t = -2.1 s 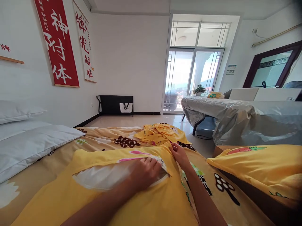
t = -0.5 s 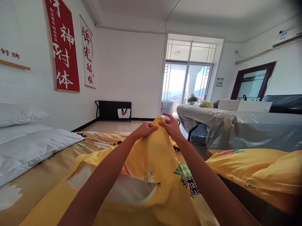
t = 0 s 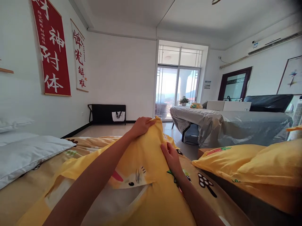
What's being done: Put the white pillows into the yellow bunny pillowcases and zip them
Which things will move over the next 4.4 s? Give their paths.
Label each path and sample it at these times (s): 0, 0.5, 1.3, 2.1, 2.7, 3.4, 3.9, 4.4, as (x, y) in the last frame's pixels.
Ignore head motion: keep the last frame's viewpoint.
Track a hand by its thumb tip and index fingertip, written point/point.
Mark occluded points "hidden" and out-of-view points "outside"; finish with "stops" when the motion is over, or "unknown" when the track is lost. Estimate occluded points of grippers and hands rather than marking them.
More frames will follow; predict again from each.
yellow bunny pillowcase: (130, 182) (126, 186) (125, 188) (128, 186) (125, 189) (125, 187) (126, 191) (124, 192)
white pillow: (118, 201) (114, 191) (115, 193) (119, 194) (118, 194) (118, 192) (119, 195) (117, 193)
left hand: (155, 122)/(148, 127) (148, 122)/(146, 126) (149, 129)/(149, 132) (154, 129)/(150, 133) (153, 130)/(150, 135) (155, 130)/(154, 132) (157, 132)/(155, 136) (154, 129)/(153, 132)
right hand: (157, 146)/(156, 148) (156, 152)/(155, 151) (157, 139)/(157, 144) (156, 141)/(157, 143) (155, 140)/(156, 142) (154, 136)/(154, 137) (160, 141)/(159, 141) (152, 141)/(156, 142)

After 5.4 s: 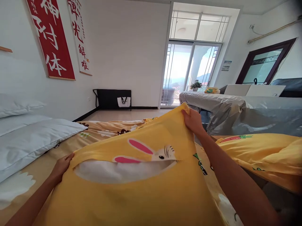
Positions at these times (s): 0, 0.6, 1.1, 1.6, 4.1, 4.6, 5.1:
yellow bunny pillowcase: (130, 185) (103, 167) (118, 167) (128, 175) (121, 171) (112, 177) (100, 187)
white pillow: (120, 173) (86, 185) (95, 169) (111, 164) (117, 151) (109, 150) (95, 156)
right hand: (178, 111)/(178, 116) (171, 105)/(172, 110) (156, 96)/(156, 99) (163, 154)/(159, 139) (164, 190)/(160, 174) (167, 182)/(165, 173) (166, 172)/(161, 164)

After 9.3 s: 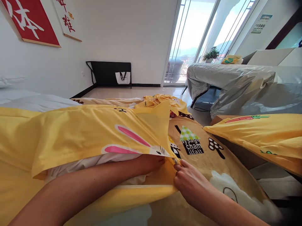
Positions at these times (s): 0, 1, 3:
white pillow: hidden (97, 162) (102, 158)
right hand: (178, 183)/(182, 190) (177, 183)/(178, 185) (177, 185)/(181, 190)

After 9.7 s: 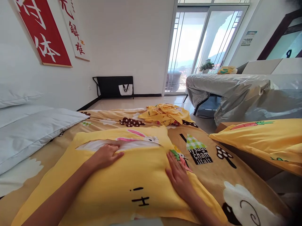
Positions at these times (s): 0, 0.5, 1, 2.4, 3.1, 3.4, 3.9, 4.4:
left hand: (123, 152)/(121, 152) (119, 149)/(120, 148) (148, 150)/(147, 142) (142, 145)/(146, 140) (101, 150)/(99, 157) (97, 148)/(94, 154) (154, 139)/(155, 136) (155, 146)/(154, 141)
right hand: (173, 165)/(173, 151) (193, 179)/(188, 166) (158, 139)/(158, 135) (183, 166)/(178, 155) (158, 153)/(156, 144) (167, 158)/(166, 150) (157, 143)/(155, 138) (199, 199)/(194, 180)

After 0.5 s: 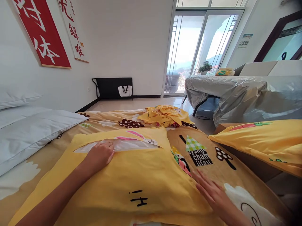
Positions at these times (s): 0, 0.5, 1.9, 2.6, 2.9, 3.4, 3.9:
left hand: (119, 151)/(119, 150) (148, 152)/(147, 143) (142, 147)/(146, 141) (100, 153)/(98, 159) (96, 150)/(93, 157) (154, 140)/(155, 138) (154, 147)/(154, 143)
right hand: (194, 181)/(188, 168) (157, 140)/(157, 136) (183, 168)/(178, 156) (157, 155)/(156, 146) (167, 159)/(166, 151) (156, 145)/(155, 140) (200, 202)/(194, 182)

